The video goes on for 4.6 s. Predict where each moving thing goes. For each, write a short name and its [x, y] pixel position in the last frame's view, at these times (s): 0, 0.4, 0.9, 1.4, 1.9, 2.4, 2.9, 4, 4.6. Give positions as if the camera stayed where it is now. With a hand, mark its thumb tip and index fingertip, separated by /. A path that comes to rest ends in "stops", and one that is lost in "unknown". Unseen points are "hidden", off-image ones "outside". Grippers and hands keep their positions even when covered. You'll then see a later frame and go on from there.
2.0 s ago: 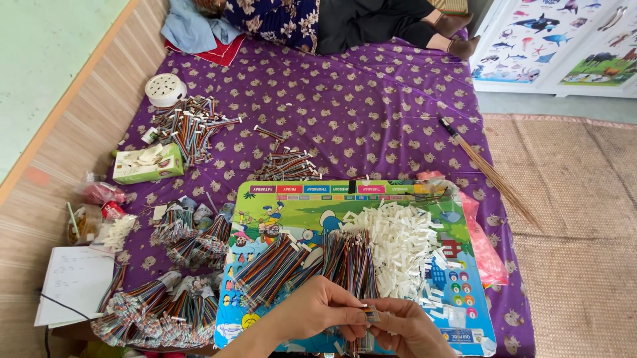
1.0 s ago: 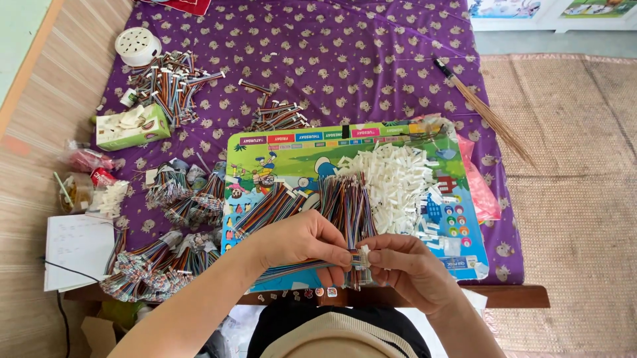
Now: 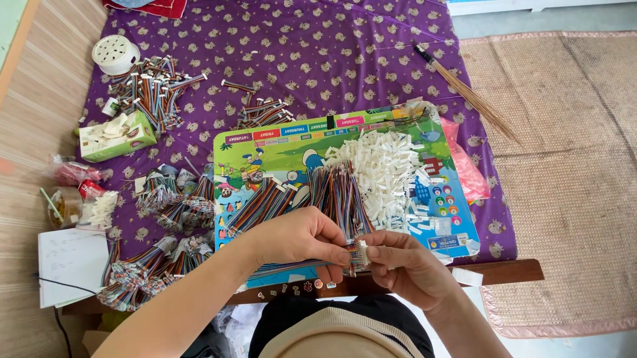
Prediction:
multicolored ribbon cable: [305, 264] [301, 257] [302, 257] [307, 249] [310, 242] [262, 210] hidden hidden hidden
white plastic connector: [362, 252] [360, 246] [355, 241] [348, 235] [345, 229] [293, 186] hidden hidden hidden
multicolored ribbon cable: hidden hidden hidden hidden hidden hidden [363, 224] [329, 220] [332, 249]
left hand: [351, 260]/[346, 269] [348, 254]/[340, 262] [350, 250]/[342, 261] [344, 240]/[336, 258] [338, 233]/[329, 241] [293, 203]/[290, 187] [342, 222]/[350, 241] [330, 182]/[340, 184] [360, 223]/[358, 238]
right hand: [370, 255]/[361, 242] [362, 250]/[359, 242] [357, 245]/[355, 242] [347, 239]/[348, 237] [346, 231]/[347, 228] [333, 249]/[353, 252] [378, 232]/[361, 244] [340, 272]/[328, 275] [363, 209]/[356, 210]

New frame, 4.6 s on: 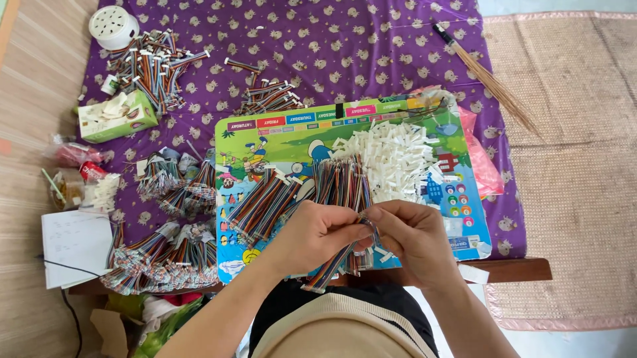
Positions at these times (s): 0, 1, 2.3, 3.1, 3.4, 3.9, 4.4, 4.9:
multicolored ribbon cable: [338, 257] [338, 255] [333, 267] [327, 256] [318, 246] [314, 267] [304, 265] [303, 264]
left hand: [370, 232]/[367, 248] [365, 229]/[362, 245] [365, 242]/[371, 251] [357, 229]/[364, 231] [346, 228]/[355, 230] [352, 253]/[359, 261] [349, 259]/[347, 270] [348, 258]/[346, 269]
right hand: [373, 213]/[365, 212] [370, 207]/[348, 211] [364, 221]/[356, 223] [381, 204]/[362, 206] [369, 228]/[363, 211] [361, 250]/[351, 239] [369, 250]/[359, 239] [367, 253]/[356, 241]

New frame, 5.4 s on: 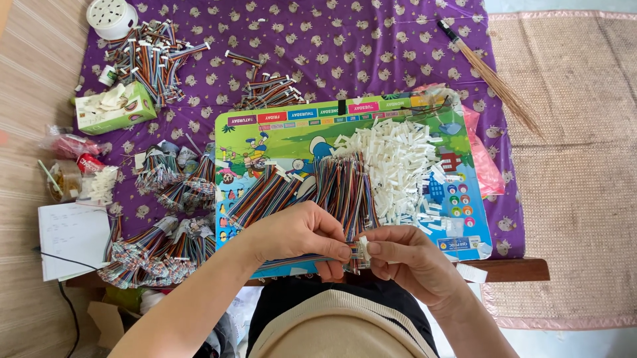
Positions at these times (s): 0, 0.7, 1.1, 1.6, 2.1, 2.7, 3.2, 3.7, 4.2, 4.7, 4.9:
multicolored ribbon cable: [305, 260] [303, 257] [303, 256] [302, 253] [307, 249] [306, 251] [257, 207] hidden hidden hidden hidden
white plastic connector: [363, 247] [362, 246] [359, 244] [355, 240] [353, 236] [351, 240] [288, 179] hidden hidden hidden hidden
multicolored ribbon cable: hidden hidden hidden hidden hidden hidden hidden [353, 207] [342, 197] [339, 237] [334, 256]
left hand: [353, 256]/[348, 262] [352, 254]/[348, 260] [351, 257]/[347, 261] [350, 248]/[348, 260] [347, 241]/[333, 258] [343, 244]/[338, 260] [294, 193]/[292, 205] [352, 231]/[354, 238] [357, 196]/[366, 202] [366, 203]/[370, 209] [370, 223]/[364, 232]
right hand: [371, 249]/[360, 239] [366, 251]/[359, 241] [364, 247]/[359, 241] [357, 242]/[356, 237] [354, 239]/[354, 236] [352, 243]/[352, 240] [356, 221]/[358, 228] [357, 239]/[357, 250] [355, 242]/[368, 258] [386, 206]/[374, 215] [363, 199]/[358, 208]

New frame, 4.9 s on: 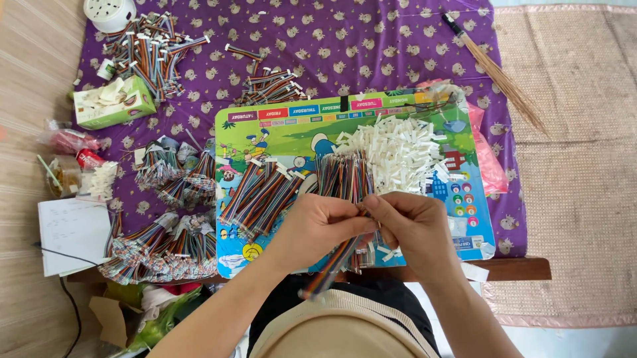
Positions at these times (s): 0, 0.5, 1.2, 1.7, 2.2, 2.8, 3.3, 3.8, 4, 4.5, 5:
multicolored ribbon cable: [337, 258] [339, 259] [324, 246] [318, 268] [312, 265] [305, 262] [305, 261] [304, 258] [304, 257] [302, 256] [311, 246]
white plastic connector: hidden hidden [387, 222] [364, 233] [363, 243] [368, 248] [365, 251] [361, 247] [357, 242] [352, 250] [354, 232]
left hand: [374, 224]/[368, 233] [371, 232]/[375, 232] [357, 215]/[360, 220] [366, 255]/[364, 266] [363, 256]/[360, 266] [356, 260]/[351, 271] [353, 264]/[347, 273] [355, 260]/[346, 269] [351, 253]/[337, 264] [339, 254]/[327, 273] [345, 238]/[329, 248]
right hand: [368, 199]/[362, 208] [379, 203]/[360, 214] [392, 209]/[370, 187] [371, 235]/[366, 222] [371, 253]/[359, 241] [374, 255]/[368, 243] [370, 257]/[364, 247] [364, 251]/[363, 243] [356, 246]/[355, 239] [350, 255]/[352, 257] [354, 238]/[352, 231]

